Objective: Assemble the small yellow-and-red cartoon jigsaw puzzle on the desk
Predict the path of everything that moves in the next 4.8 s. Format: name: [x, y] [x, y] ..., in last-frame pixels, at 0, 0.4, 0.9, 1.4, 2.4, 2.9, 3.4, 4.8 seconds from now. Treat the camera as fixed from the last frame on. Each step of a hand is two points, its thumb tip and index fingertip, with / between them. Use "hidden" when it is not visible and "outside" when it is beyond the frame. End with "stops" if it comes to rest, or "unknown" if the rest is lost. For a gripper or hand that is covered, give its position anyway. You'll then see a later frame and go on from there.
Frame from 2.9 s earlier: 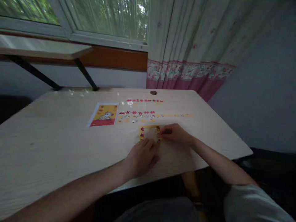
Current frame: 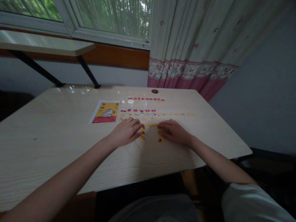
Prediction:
yellow puzzle edge piece: [162, 103] [162, 103] [162, 103] [162, 103] [163, 104] [163, 104] [156, 119] [148, 129]
right hand: [161, 134]/[157, 127] [158, 136]/[154, 125] [159, 140]/[156, 125] [163, 119]/[161, 117] [164, 107]/[164, 105] [164, 108]/[164, 105] [157, 120]/[157, 118] [153, 130]/[153, 131]

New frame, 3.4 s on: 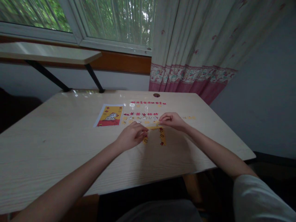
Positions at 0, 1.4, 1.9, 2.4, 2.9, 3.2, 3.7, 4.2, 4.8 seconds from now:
yellow puzzle edge piece: [158, 123] [151, 132] [147, 146] stops
left hand: [146, 133]/[148, 132] [147, 133]/[147, 134] [143, 138]/[146, 131] [145, 142]/[146, 130] stops
right hand: [160, 123]/[160, 122] [155, 134]/[155, 135] [149, 146]/[151, 147] [150, 145]/[151, 146] [150, 147]/[150, 147] [155, 142]/[153, 140] [163, 138]/[160, 131] stops

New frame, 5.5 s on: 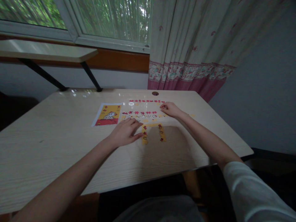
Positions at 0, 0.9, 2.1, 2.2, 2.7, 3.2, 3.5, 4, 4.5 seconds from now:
yellow puzzle edge piece: [157, 105] [160, 106] [149, 126] [149, 126] [149, 129] [155, 123] [148, 137] [146, 147] [145, 148]
left hand: [143, 134]/[142, 125] [142, 131]/[143, 126] [148, 129]/[146, 131] [147, 129]/[146, 131] [148, 131]/[147, 133] [142, 132]/[145, 128] [144, 137]/[146, 128] stops
right hand: [162, 109]/[160, 109] [160, 108]/[160, 107] [155, 129]/[153, 126] [155, 129]/[153, 126] [152, 132]/[151, 128] [158, 124]/[156, 121] [152, 138]/[150, 136] [148, 149]/[147, 145] [147, 149]/[147, 147]

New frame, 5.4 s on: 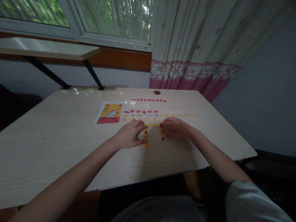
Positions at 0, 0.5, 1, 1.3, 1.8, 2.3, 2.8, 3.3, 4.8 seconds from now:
yellow puzzle edge piece: [138, 103] [138, 103] [138, 103] [138, 103] [138, 103] [139, 103] [140, 103] [149, 113] [153, 128]
left hand: [146, 141]/[147, 128] [146, 143]/[147, 128] [146, 143]/[147, 128] [146, 141]/[146, 128] [145, 138]/[146, 128] [144, 137]/[145, 128] [145, 137]/[145, 128] [144, 129]/[146, 127] [150, 129]/[150, 132]
right hand: [165, 135]/[160, 126] [165, 138]/[160, 126] [164, 139]/[159, 126] [164, 134]/[161, 126] [148, 109]/[146, 108] [140, 104]/[139, 104] [143, 107]/[140, 106] [149, 113]/[149, 112] [155, 130]/[155, 127]

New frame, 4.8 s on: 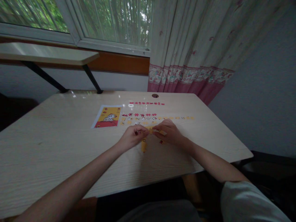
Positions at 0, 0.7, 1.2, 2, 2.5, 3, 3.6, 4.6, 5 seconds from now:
yellow puzzle edge piece: [151, 131] [158, 125] [164, 146] stops
left hand: [149, 132]/[148, 135] [143, 140]/[144, 129] [143, 140]/[143, 130] [144, 140]/[143, 130] [144, 140]/[143, 129] [144, 142]/[144, 131] [144, 145]/[144, 131] [144, 145]/[144, 131] [143, 143]/[144, 131]
right hand: [153, 133]/[153, 131] [160, 128]/[161, 126] [167, 148]/[167, 144] [166, 148]/[164, 145] [166, 149]/[164, 147] [161, 134]/[159, 132] [161, 146]/[156, 129] [162, 146]/[156, 130] [161, 132]/[157, 124]

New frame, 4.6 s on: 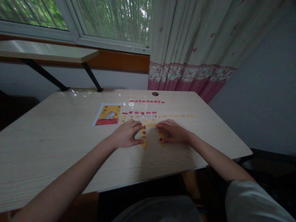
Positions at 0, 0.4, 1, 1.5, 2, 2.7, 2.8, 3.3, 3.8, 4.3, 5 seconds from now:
red puzzle piece: [160, 102] [160, 102] hidden hidden hidden hidden hidden hidden [160, 105] [158, 108] [149, 128]
left hand: [144, 143]/[145, 129] [143, 140]/[144, 129] [143, 139]/[144, 130] [143, 139]/[145, 129] [143, 139]/[145, 129] [142, 138]/[144, 129] [143, 138]/[144, 129] [143, 136]/[144, 129] [141, 133]/[143, 128] [141, 132]/[144, 128] [148, 131]/[148, 131]
right hand: [162, 143]/[156, 128] [161, 130]/[157, 122] [164, 106]/[159, 104] [154, 103]/[150, 102] [145, 105]/[140, 106] [148, 103]/[143, 101] [148, 103]/[143, 101] [157, 103]/[155, 103] [160, 107]/[160, 106] [157, 109]/[157, 106] [151, 129]/[153, 129]

